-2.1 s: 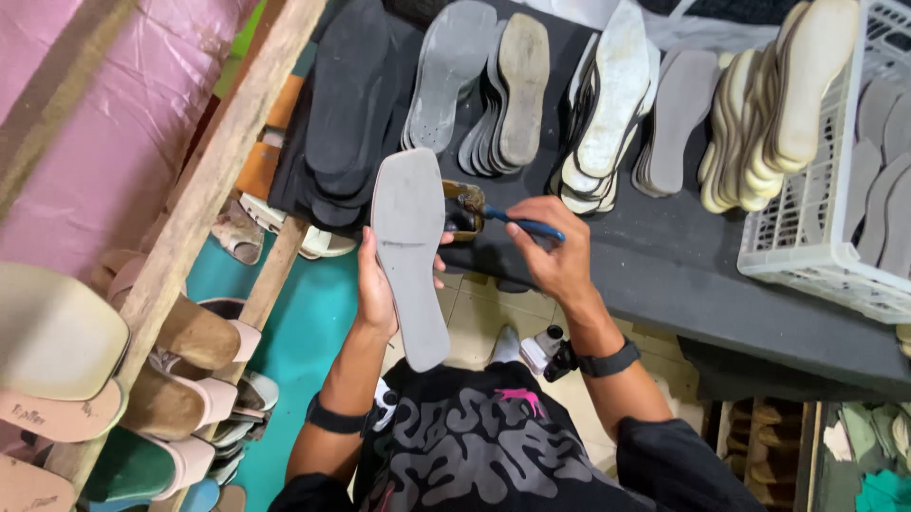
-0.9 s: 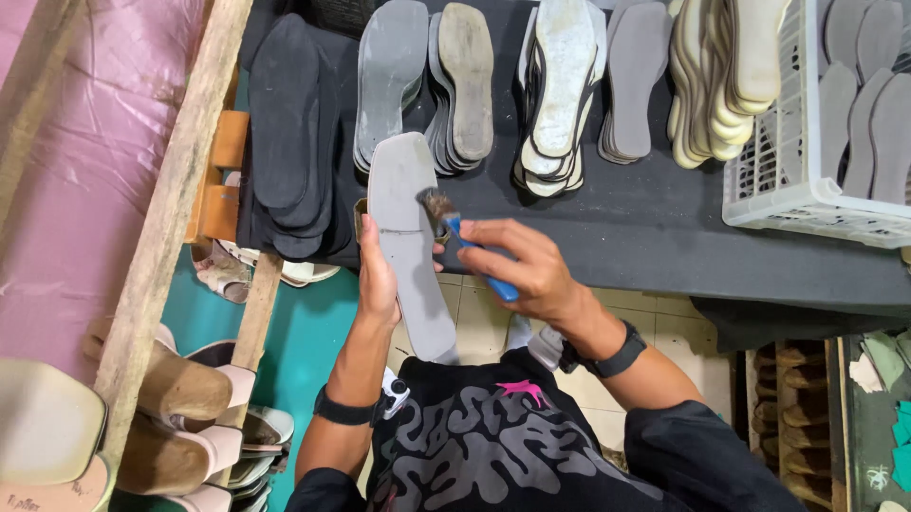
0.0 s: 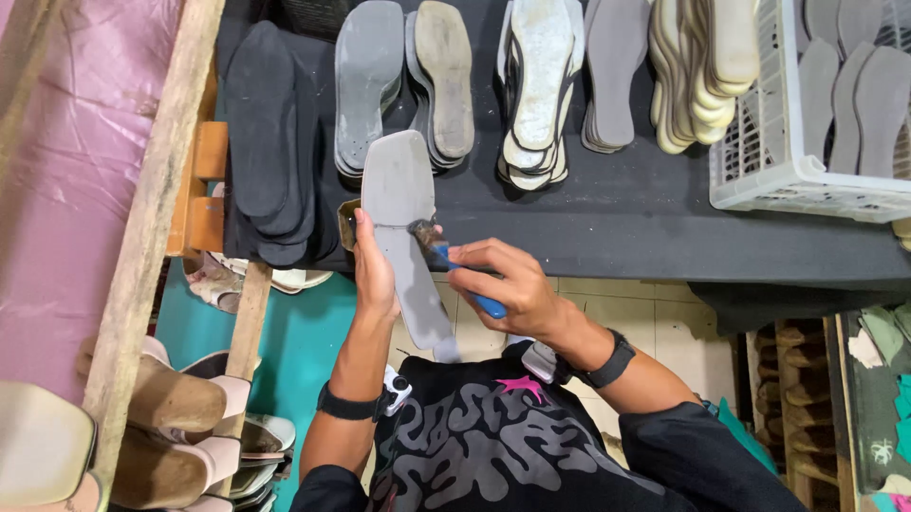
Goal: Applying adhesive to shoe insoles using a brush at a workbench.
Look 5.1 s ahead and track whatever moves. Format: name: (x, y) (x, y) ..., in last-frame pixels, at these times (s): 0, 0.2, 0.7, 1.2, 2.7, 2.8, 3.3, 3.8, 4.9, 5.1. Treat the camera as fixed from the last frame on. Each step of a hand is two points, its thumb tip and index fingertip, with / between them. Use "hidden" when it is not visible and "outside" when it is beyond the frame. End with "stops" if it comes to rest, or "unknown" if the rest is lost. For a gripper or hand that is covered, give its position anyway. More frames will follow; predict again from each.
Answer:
gray insole with dark line: (404, 235) (407, 236) (444, 225) (487, 194) (700, 114) (700, 111) (680, 103) (681, 103) (700, 115) (705, 110)
blue-handled brush: (455, 267) (460, 274) (490, 252) (548, 300) (827, 276) (827, 290) (823, 262) outside (810, 308) (888, 286)
left hand: (356, 211)/(410, 201) (362, 209)/(416, 201) (402, 202)/(453, 195) (446, 154)/(505, 161) (678, 56)/(738, 70) (680, 55)/(733, 67) (647, 70)/(702, 51) (643, 81)/(697, 46) (668, 76)/(722, 62) (671, 73)/(730, 57)
right hand: (458, 283)/(455, 274) (462, 286)/(461, 278) (492, 267)/(486, 254) (545, 311)/(548, 303) (814, 287)/(834, 282) (820, 301)/(841, 294) (802, 273)/(826, 267) (909, 248)/outside (808, 331)/(813, 319) (866, 299)/(880, 293)

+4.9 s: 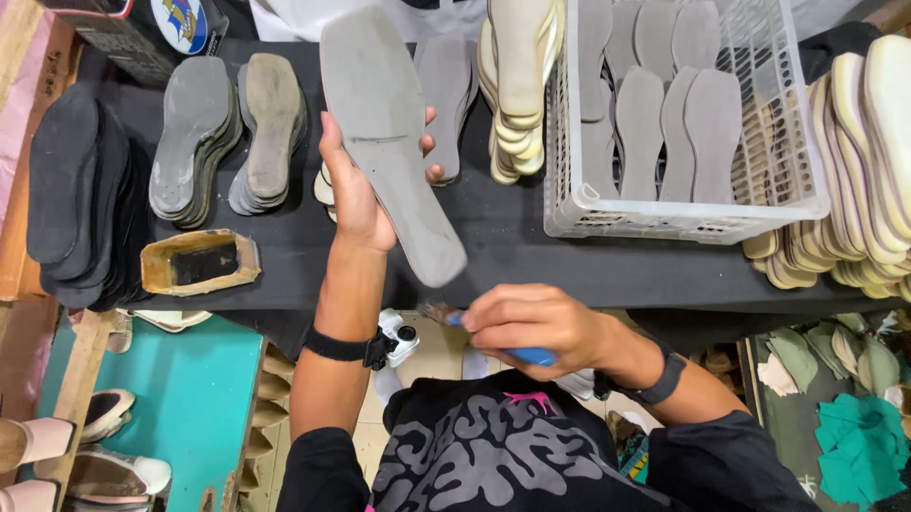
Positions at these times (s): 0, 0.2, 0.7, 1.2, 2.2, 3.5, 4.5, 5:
gray insole with dark line: (389, 146) (388, 142) (347, 132) (352, 141) (384, 137) (346, 166) (328, 232) (311, 231)
blue-handled brush: (487, 333) (546, 305) (491, 276) (489, 273) (510, 285) (487, 303) (291, 215) (244, 228)
left hand: (318, 116)/(402, 93) (316, 114)/(403, 88) (280, 129)/(338, 76) (290, 151)/(337, 93) (318, 117)/(391, 82) (277, 166)/(345, 118) (275, 208)/(350, 210) (261, 207)/(330, 210)
right hand: (489, 357)/(483, 345) (532, 320)/(533, 314) (488, 285)/(489, 279) (485, 272)/(488, 267) (512, 307)/(510, 296) (486, 312)/(483, 304) (302, 211)/(293, 204) (254, 230)/(242, 223)

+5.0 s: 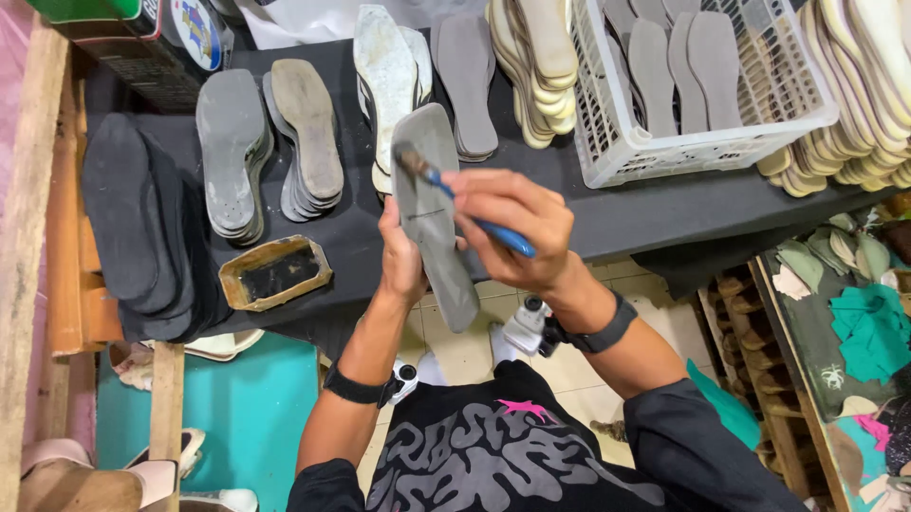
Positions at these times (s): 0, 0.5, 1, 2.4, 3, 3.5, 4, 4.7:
gray insole with dark line: (433, 218) (418, 223) (401, 229) (418, 229) (442, 226) (448, 233) (429, 237) (422, 208)
blue-handled brush: (464, 201) (433, 208) (441, 215) (464, 292) (486, 244) (539, 200) (495, 242) (475, 246)
left hand: (386, 201)/(445, 196) (368, 196)/(430, 190) (306, 206)/(420, 198) (326, 204)/(436, 202) (393, 177)/(464, 184) (408, 180)/(465, 188) (388, 180)/(441, 192) (390, 156)/(440, 165)
right hand: (468, 203)/(470, 194) (440, 219)/(433, 210) (438, 234)/(440, 228) (471, 308)/(461, 298) (494, 262)/(490, 251) (529, 209)/(534, 198) (493, 247)/(493, 237) (479, 253)/(473, 241)

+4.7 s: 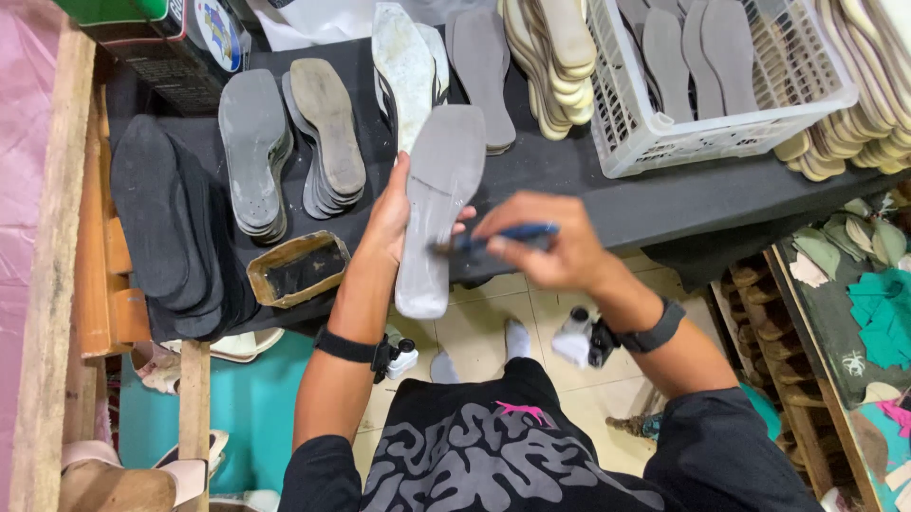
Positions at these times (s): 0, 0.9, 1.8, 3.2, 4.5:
gray insole with dark line: (434, 206) (491, 190) (536, 165) (523, 207) (390, 284)
blue-handled brush: (492, 239) (591, 123) (622, 221) (612, 247) (417, 275)
left hand: (402, 154)/(451, 164) (455, 134)/(500, 147) (500, 117)/(534, 126) (470, 173)/(523, 175) (343, 231)/(403, 239)
right hand: (496, 246)/(491, 234) (585, 131)/(583, 119) (630, 229)/(626, 216) (615, 260)/(605, 242) (414, 288)/(412, 279)

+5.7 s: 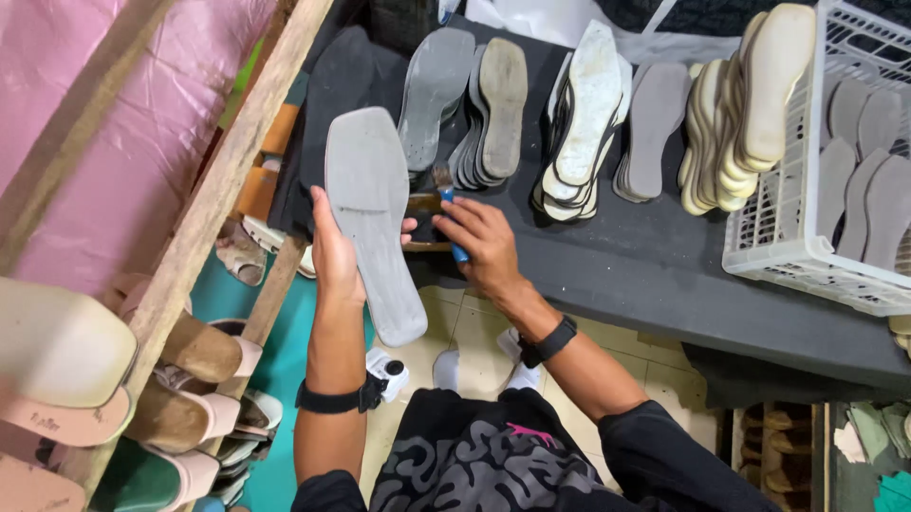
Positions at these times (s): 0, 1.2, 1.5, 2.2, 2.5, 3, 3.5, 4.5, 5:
gray insole with dark line: (373, 220) (712, 316) (794, 320) outside outside (791, 131) (779, 143) (794, 138) (791, 139)
left hand: (314, 189)/(381, 183) (722, 251)/(746, 285) (808, 263)/(825, 299) outside (839, 189)/(838, 202) (741, 147)/(748, 163) (821, 128)/(820, 136) (816, 214)/(788, 211) (801, 217)/(767, 211)
right hand: (462, 244)/(443, 216) (783, 315)/(793, 292) (861, 340)/(866, 316) outside outside (817, 117)/(828, 123) (796, 134)/(807, 143) stops

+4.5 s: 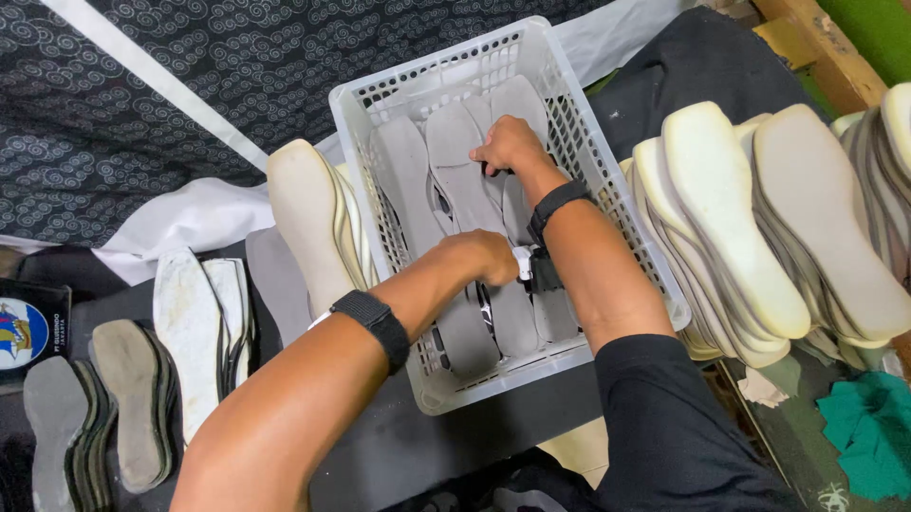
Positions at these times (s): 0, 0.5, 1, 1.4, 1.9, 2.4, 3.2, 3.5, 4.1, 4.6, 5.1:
gray insole with dark line: (463, 174) (464, 172) (456, 182) (465, 200) (465, 200) (465, 200) (465, 200) (465, 200) (465, 200) hidden hidden
plain gray insole: (280, 284) (280, 284) (280, 284) (280, 284) (280, 284) (280, 284) (307, 299) (313, 308) (112, 458) outside outside
left hand: (502, 271)/(491, 267) (504, 271)/(485, 266) (497, 255)/(489, 239) (207, 497)/(252, 417) outside outside outside outside outside outside outside
right hand: (475, 157)/(492, 158) (478, 155)/(495, 161) (480, 132)/(497, 138) (475, 246)/(474, 223) outside outside (298, 374)/(318, 337) (301, 381)/(322, 345) outside outside outside

